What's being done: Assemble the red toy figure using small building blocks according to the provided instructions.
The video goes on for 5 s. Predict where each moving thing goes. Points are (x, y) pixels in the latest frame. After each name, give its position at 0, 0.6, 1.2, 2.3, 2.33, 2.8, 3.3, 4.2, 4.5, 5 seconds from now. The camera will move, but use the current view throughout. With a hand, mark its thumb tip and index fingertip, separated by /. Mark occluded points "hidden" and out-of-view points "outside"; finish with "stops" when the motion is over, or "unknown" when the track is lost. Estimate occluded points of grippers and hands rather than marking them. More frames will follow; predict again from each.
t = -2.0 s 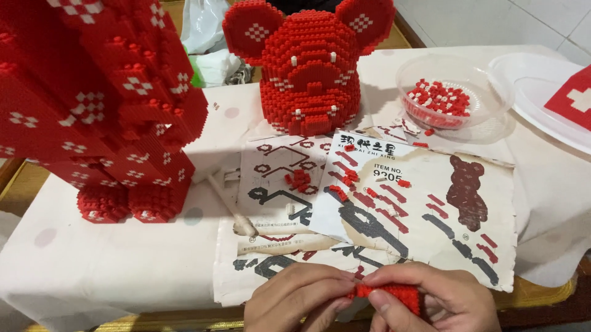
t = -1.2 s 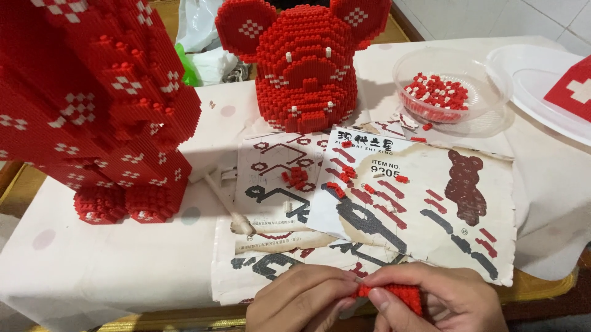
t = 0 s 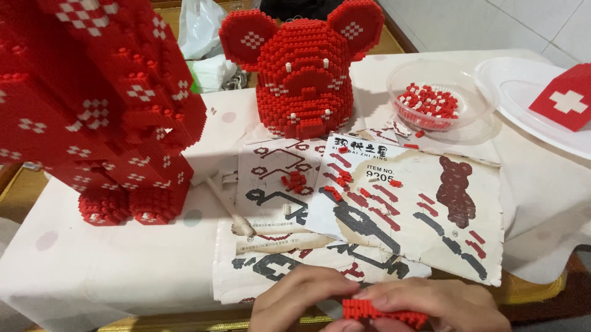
red L-shaped block assembly: (386, 312) (367, 317) (392, 307) (470, 243) (475, 245) (494, 242) (412, 258) (359, 280) (347, 291) (352, 299)
small red brick: hidden hidden hidden hidden hidden hidden (352, 279) (303, 257) (316, 277) (332, 285)
left hand: (359, 315)/(357, 284) (364, 321)/(360, 297) (352, 304)/(353, 292) (293, 204)/(292, 187) (297, 203)/(298, 186) (327, 190)/(326, 184) (359, 288)/(344, 271) (301, 269)/(304, 250) (316, 285)/(317, 262) (329, 296)/(335, 278)
right hand: (368, 319)/(366, 302) outside/(378, 321) (394, 329)/(386, 280) (497, 243)/(436, 239) (501, 240)/(438, 237) (526, 223)/(469, 279) (428, 245)/(381, 234) (361, 287)/(348, 267) (352, 309)/(352, 276) (348, 318)/(355, 283)

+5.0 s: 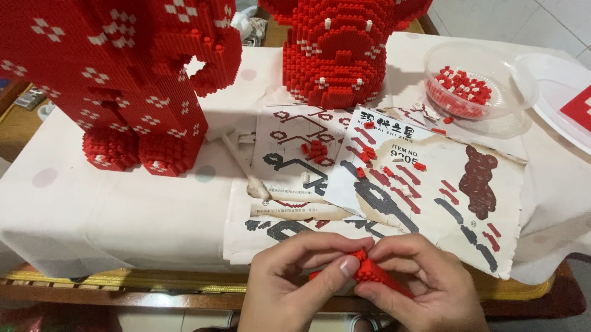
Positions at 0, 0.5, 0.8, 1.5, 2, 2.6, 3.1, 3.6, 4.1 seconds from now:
red L-shaped block assembly: (371, 272) (387, 255) (412, 244) (388, 259) (379, 258) (374, 254) (371, 251) (374, 256) (375, 261)
small red brick: (358, 255) (328, 233) (318, 226) (368, 249) hidden hidden hidden hidden hidden
left hand: (355, 265)/(361, 249) (323, 243)/(325, 226) (309, 232)/(316, 218) (371, 261)/(345, 213) (362, 254)/(332, 200) (356, 244)/(333, 206) (357, 243)/(334, 214) stops
right hand: (359, 291)/(371, 259) (384, 259)/(390, 229) (423, 231)/(394, 203) (395, 238)/(367, 229) (385, 238)/(364, 230) (380, 234)/(368, 224) (378, 235)/(367, 223) (385, 236)/(376, 223) (384, 239)/(373, 228)

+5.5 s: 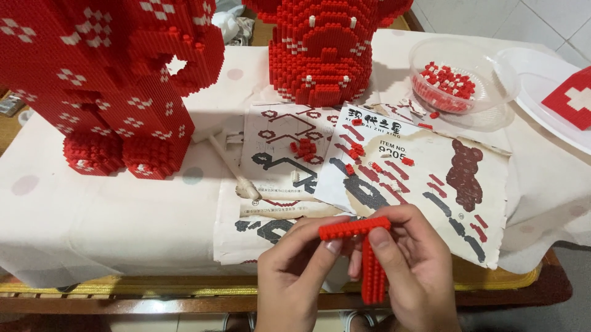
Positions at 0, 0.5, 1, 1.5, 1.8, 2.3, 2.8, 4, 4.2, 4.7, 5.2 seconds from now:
red L-shaped block assembly: (368, 243) (372, 257) (378, 256) (378, 255) (377, 253) (378, 257) (380, 258) (381, 262) (381, 261) (371, 253) (365, 251)
left hand: (336, 241)/(344, 221) (347, 252)/(346, 230) (345, 253)/(338, 229) (344, 245)/(344, 230) (346, 244)/(353, 230) (346, 243)/(354, 230) (347, 244)/(352, 233) (349, 247)/(352, 230) (348, 246)/(350, 228) (344, 243)/(335, 222) (340, 241)/(328, 221)
right hand: (376, 232)/(366, 229) (373, 240)/(368, 238) (381, 236)/(379, 240) (384, 235)/(377, 234) (381, 230)/(378, 234) (382, 233)/(378, 237) (384, 232)/(380, 240) (382, 232)/(379, 256) (382, 230)/(378, 253) (376, 230)/(367, 239) (368, 234)/(364, 236)

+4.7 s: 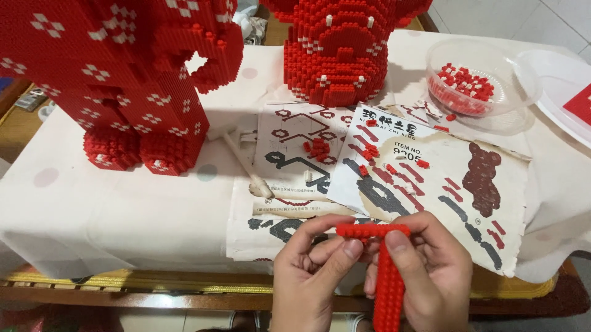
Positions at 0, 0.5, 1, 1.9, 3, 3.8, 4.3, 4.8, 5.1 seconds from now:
red L-shaped block assembly: (386, 256) (379, 254) (373, 261) (386, 274) (384, 277) (382, 277) (384, 278) (378, 277) (376, 275)
left hand: (358, 245)/(349, 224) (353, 243)/(341, 222) (358, 245)/(353, 229) (365, 254)/(355, 238) (366, 256)/(357, 242) (363, 253)/(353, 238) (365, 257)/(357, 243) (365, 255)/(335, 229) (361, 254)/(337, 234)
right hand: (392, 234)/(382, 242) (384, 237)/(379, 239) (377, 244)/(377, 236) (386, 248)/(387, 247) (384, 253)/(387, 249) (384, 253)/(386, 250) (384, 255)/(388, 251) (378, 256)/(384, 251) (376, 256)/(381, 250)

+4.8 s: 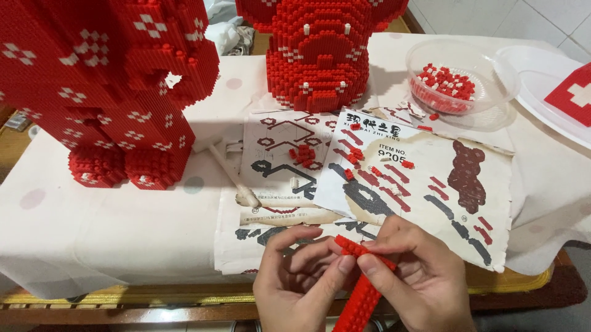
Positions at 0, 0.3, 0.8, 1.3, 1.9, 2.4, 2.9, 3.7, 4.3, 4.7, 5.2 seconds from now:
red L-shaped block assembly: (365, 281) (363, 279) (362, 276) (381, 268) (367, 261) (363, 258) (382, 277) (390, 274) (403, 275) (459, 238) (426, 235)
left hand: (351, 259)/(321, 235) (348, 258)/(324, 240) (347, 260)/(333, 241) (361, 271)/(364, 248) (360, 270)/(362, 255) (355, 266)/(358, 262) (342, 256)/(354, 261) (368, 263)/(365, 255) (363, 268)/(367, 261) (362, 185)/(363, 167) (363, 245)/(370, 218)
right hand: (363, 260)/(369, 255) (361, 260)/(365, 254) (367, 257)/(364, 249) (373, 269)/(378, 253) (369, 260)/(377, 249) (368, 258)/(369, 249) (368, 249)/(364, 255) (382, 248)/(374, 247) (395, 269)/(394, 254) (473, 198)/(447, 189) (437, 202)/(405, 194)

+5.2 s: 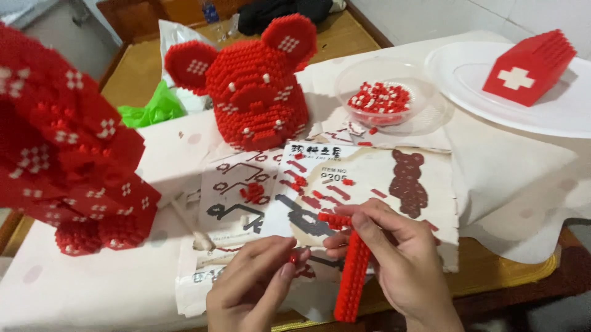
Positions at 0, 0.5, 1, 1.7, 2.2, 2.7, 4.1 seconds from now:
red L-shaped block assembly: (356, 249) (317, 271) (301, 279) (284, 282) (280, 286) (283, 285) (286, 280)
small red brick: (294, 259) (266, 281) (259, 279) hidden hidden hidden hidden
left hand: (293, 269)/(295, 243) (268, 283)/(265, 272) (261, 285)/(252, 277) (255, 278)/(250, 269) (262, 279)/(258, 271) (273, 281)/(265, 271) (280, 284)/(274, 273)
right hand: (356, 217)/(336, 213) (323, 247)/(313, 230) (307, 268)/(300, 260) (308, 288)/(303, 250) (298, 293)/(291, 262) stops

